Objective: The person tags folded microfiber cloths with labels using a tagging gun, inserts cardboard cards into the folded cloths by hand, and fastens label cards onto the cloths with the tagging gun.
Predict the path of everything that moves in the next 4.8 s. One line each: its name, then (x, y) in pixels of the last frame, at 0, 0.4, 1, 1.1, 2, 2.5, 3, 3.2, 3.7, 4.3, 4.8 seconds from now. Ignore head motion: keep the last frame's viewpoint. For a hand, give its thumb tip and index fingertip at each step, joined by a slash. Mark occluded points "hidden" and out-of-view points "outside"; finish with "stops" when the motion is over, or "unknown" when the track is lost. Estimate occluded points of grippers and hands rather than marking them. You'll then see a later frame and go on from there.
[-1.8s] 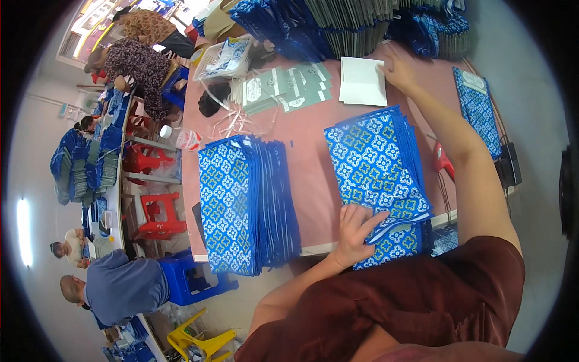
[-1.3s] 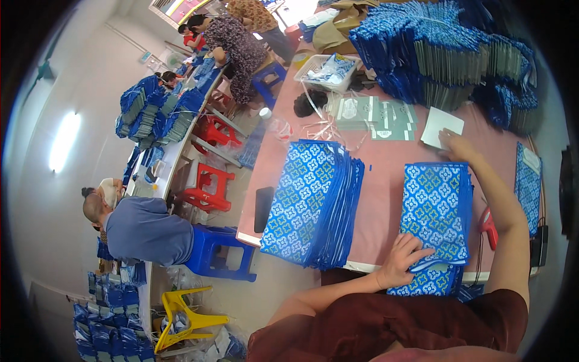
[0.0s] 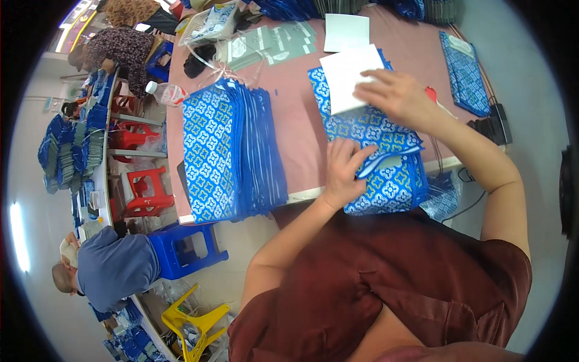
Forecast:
gray-green label card with white back: (353, 79) (354, 85) (371, 56) (370, 64) (364, 67) (364, 51) (360, 73) stops
blue patterned microfiber cloth: (385, 143) (386, 134) (374, 103) (374, 102) (369, 98) (360, 91) (362, 109) stops
left hand: (362, 171)/(375, 149) (360, 161)/(375, 143) (351, 111)/(348, 104) (352, 102)/(344, 94) (346, 90)/(335, 76) (343, 82)/(330, 66) (286, 213)/(291, 207) (291, 248)/(292, 247) (286, 239)/(288, 239) (277, 238)/(280, 237) (285, 213)/(288, 213)
right hand: (375, 97)/(361, 86) (362, 72)/(344, 43) (394, 41)/(385, 29) (396, 48)/(387, 36) (403, 83)/(405, 63) (433, 198)/(434, 186) (417, 189)/(415, 192) (395, 171)/(395, 175) (368, 143)/(371, 144) (363, 138)/(366, 137) (390, 124)/(393, 123)

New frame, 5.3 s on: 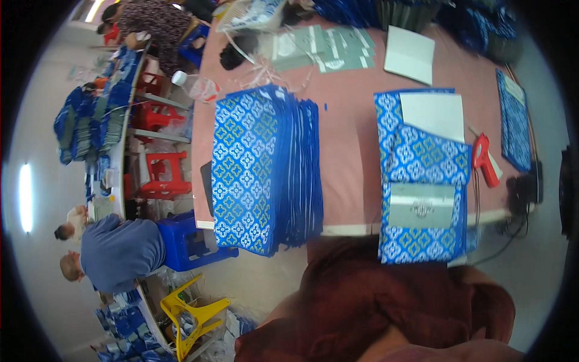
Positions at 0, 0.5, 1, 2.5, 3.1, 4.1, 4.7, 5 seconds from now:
gray-green label card with white back: (433, 115) (433, 115) (433, 115) (437, 102) (431, 129) (432, 130) (433, 116) (427, 130)
blue patterned microfiber cloth: (427, 159) (427, 159) (427, 159) (431, 139) (437, 176) (434, 166) (430, 165) (430, 171)
left hand: (299, 244)/(303, 245) (320, 271)/(324, 271) (302, 254)/(306, 255) (394, 118)/(383, 111) (400, 174)/(402, 163) (405, 143)/(395, 129) (395, 144)/(384, 131) (396, 137)/(384, 119)
right hand: (424, 177)/(426, 174) (448, 211)/(451, 205) (453, 229)/(455, 223) (468, 132)/(468, 111) (439, 95)/(442, 67) (464, 140)/(464, 112) (457, 132)/(448, 111) (454, 141)/(451, 125)

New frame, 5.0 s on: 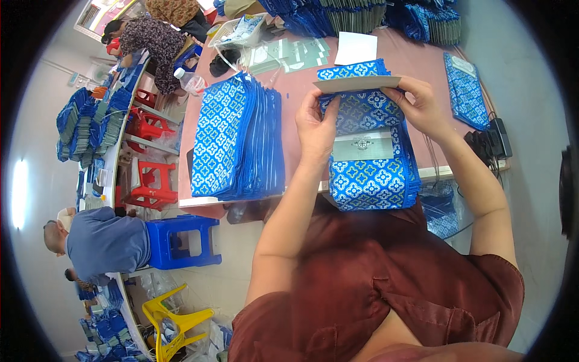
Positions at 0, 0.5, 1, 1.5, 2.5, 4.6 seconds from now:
gray-green label card with white back: (357, 84) (364, 106) (356, 94) (349, 63) (352, 56) (341, 65)
blue patterned microfiber cloth: (364, 110) (367, 129) (361, 118) (363, 99) (357, 101) (360, 104)
left hand: (339, 99)/(328, 86) (334, 110)/(339, 108) (327, 96)/(326, 83) (335, 94)/(330, 81) (344, 94)/(338, 82) (336, 96)/(329, 83)
right hand: (386, 93)/(380, 81) (396, 91)/(381, 90) (386, 87)/(377, 70) (374, 59)/(349, 15) (380, 48)/(378, 41) (378, 80)/(369, 71)

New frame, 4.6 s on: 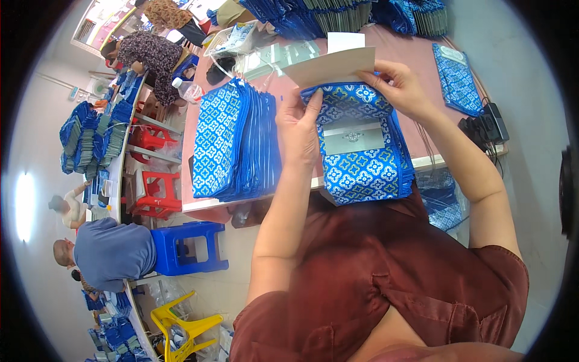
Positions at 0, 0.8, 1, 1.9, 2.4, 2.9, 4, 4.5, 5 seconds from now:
gray-green label card with white back: (330, 66) (326, 68) (323, 65) (344, 79) (335, 77) (346, 108) (347, 104) (341, 101) (363, 164)
blue patterned microfiber cloth: (351, 102) (346, 101) (345, 97) (351, 104) (347, 109) (365, 123) (362, 120) (354, 119) (372, 187)
left hand: (322, 94)/(314, 82) (315, 97)/(307, 87) (316, 98)/(307, 88) (326, 113)/(317, 100) (310, 107)/(298, 101) (310, 108)/(311, 102) (324, 102)/(320, 95) (316, 106)/(310, 98) (342, 179)/(344, 176)
right hand: (362, 76)/(352, 68) (367, 82)/(369, 72) (374, 77)/(378, 72) (379, 81)/(380, 73) (374, 86)/(374, 82) (380, 88)/(378, 72) (372, 82)/(366, 78) (393, 57)/(373, 56) (418, 111)/(410, 106)

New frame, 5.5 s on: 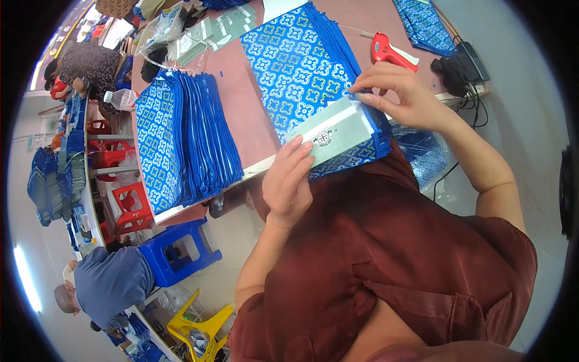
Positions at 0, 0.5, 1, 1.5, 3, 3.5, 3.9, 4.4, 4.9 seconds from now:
gray-green label card with white back: (327, 134) (324, 134) (327, 135) (326, 142) (326, 137) (319, 135) (318, 141) (312, 123) (310, 110)
blue patterned microfiber cloth: (344, 157) (343, 158) (344, 158) (347, 163) (343, 161) (339, 157) (336, 162) (327, 146) (323, 136)
left hand: (305, 161)/(310, 156) (303, 159)/(306, 152) (304, 159)/(304, 152) (310, 163)/(311, 149) (308, 155)/(309, 142) (301, 157)/(304, 141) (307, 161)/(310, 145) (289, 141)/(293, 130) (280, 131)/(286, 122)
right hand: (367, 100)/(358, 91) (361, 108)/(349, 96) (356, 112)/(344, 107) (357, 122)/(342, 107) (373, 138)/(364, 131) (368, 133)/(359, 125) (360, 133)/(361, 128) (370, 129)/(363, 105) (331, 123)/(318, 89)

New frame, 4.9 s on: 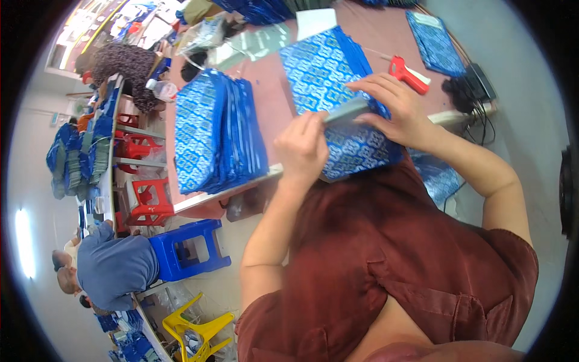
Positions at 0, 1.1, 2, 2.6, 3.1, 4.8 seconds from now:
gray-green label card with white back: (346, 112) (336, 73) (334, 88) (322, 79) (337, 86) (330, 76)
blue patterned microfiber cloth: (356, 136) (340, 89) (343, 104) (337, 96) (345, 102) (340, 96)
left hand: (319, 129)/(325, 121) (295, 76)/(297, 66) (303, 91)/(311, 75) (304, 84)/(300, 77) (319, 86)/(315, 83) (312, 78)/(305, 66)
right hand: (363, 124)/(355, 92) (361, 65)/(359, 59) (360, 77)/(339, 66) (344, 70)/(339, 57) (365, 64)/(365, 59) (355, 59)/(352, 54)

